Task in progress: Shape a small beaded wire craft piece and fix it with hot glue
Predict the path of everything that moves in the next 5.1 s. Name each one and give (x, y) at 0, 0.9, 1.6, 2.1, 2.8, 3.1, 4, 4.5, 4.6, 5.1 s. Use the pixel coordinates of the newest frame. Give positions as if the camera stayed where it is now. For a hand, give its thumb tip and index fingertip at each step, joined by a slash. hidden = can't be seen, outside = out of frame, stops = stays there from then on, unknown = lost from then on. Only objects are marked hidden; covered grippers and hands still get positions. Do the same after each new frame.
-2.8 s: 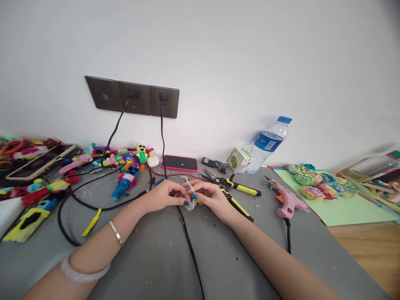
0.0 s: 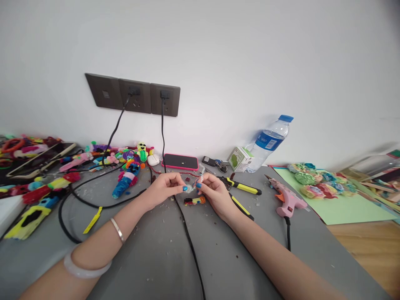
pale coiled wire craft piece: (192, 187) (192, 182) (192, 180) (192, 180) (192, 180) (192, 180) (189, 178) stops
pink hot glue gun: (287, 197) (287, 197) (287, 197) (287, 197) (287, 197) (287, 197) (287, 197) (295, 195) (296, 196) (329, 158)
left hand: (188, 188)/(182, 190) (186, 181)/(185, 183) (186, 181)/(186, 182) (185, 181)/(186, 185) (186, 180)/(185, 183) (186, 180)/(186, 181) (183, 177)/(181, 177) stops
right hand: (197, 183)/(199, 184) (198, 181)/(201, 183) (201, 179)/(203, 182) (199, 180)/(202, 182) (200, 180)/(202, 182) (199, 180)/(202, 181) (254, 169)/(258, 177) (279, 202)/(296, 212) (282, 203)/(297, 211) (307, 173)/(311, 180)

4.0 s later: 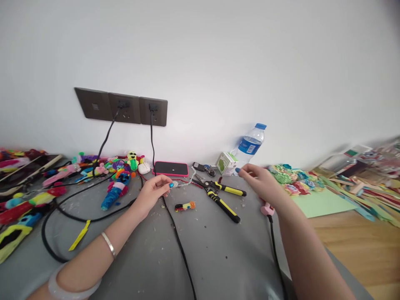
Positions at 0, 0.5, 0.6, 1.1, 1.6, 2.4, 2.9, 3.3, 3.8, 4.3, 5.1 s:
pale coiled wire craft piece: (179, 184) (179, 184) (179, 184) (178, 183) (176, 181) (172, 178) stops
pink hot glue gun: (267, 207) (270, 195) (271, 195) (290, 161) (245, 156) (203, 178) stops
left hand: (174, 184)/(172, 184) (174, 183)/(170, 183) (174, 183)/(171, 183) (173, 182)/(170, 183) (170, 181)/(169, 182) stops
right hand: (237, 173)/(241, 180) (262, 202)/(276, 210) (265, 203)/(277, 209) (281, 174)/(285, 180) (231, 172)/(231, 178) (202, 190)/(198, 196) (201, 189)/(200, 198) (202, 189)/(199, 198) (202, 189)/(201, 198) (201, 189)/(201, 198) (202, 189)/(204, 199)

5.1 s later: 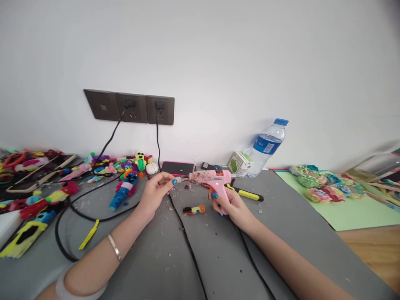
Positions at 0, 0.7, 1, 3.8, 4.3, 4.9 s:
pale coiled wire craft piece: (180, 180) (180, 180) (180, 180) (184, 180) (197, 198) (198, 194)
pink hot glue gun: (214, 181) (214, 181) (213, 181) (283, 200) stops
left hand: (176, 180)/(174, 182) (176, 180)/(174, 182) (176, 180)/(174, 180) (178, 180)/(176, 180) (188, 194)/(187, 195) (188, 191)/(187, 191)

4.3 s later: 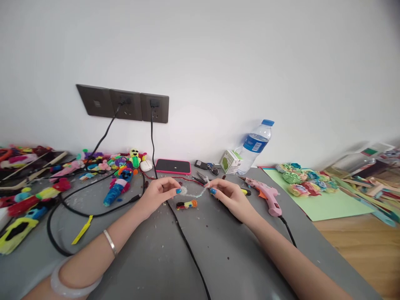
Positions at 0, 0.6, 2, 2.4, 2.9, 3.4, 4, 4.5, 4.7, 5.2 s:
pale coiled wire craft piece: (189, 193) (190, 190) (187, 194) (187, 196) (188, 198) (189, 203) (192, 211) (194, 225) (194, 229) (193, 230)
left hand: (181, 189)/(180, 190) (180, 187)/(180, 186) (181, 187)/(180, 188) (181, 188)/(179, 190) (183, 194)/(179, 196) (184, 199)/(181, 201) (187, 210)/(185, 210) (188, 224)/(187, 224) (188, 228)/(188, 227) (189, 232)/(189, 231)
right hand: (210, 188)/(206, 189) (208, 189)/(210, 192) (202, 195)/(205, 200) (203, 194)/(205, 198) (204, 193)/(206, 197) (204, 192)/(206, 196) (203, 196)/(205, 200) (200, 205)/(203, 206) (200, 207)/(202, 210) (196, 208)/(199, 211)

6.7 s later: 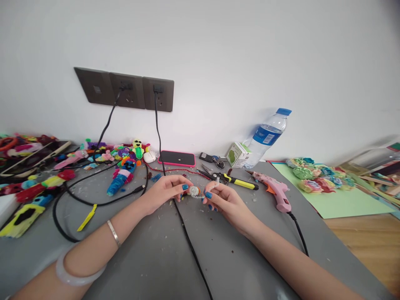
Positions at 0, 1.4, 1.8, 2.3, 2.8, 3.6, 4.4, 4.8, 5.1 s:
pale coiled wire craft piece: (196, 193) (195, 208) stops
left hand: (188, 185)/(191, 188) (192, 204)/(193, 205) stops

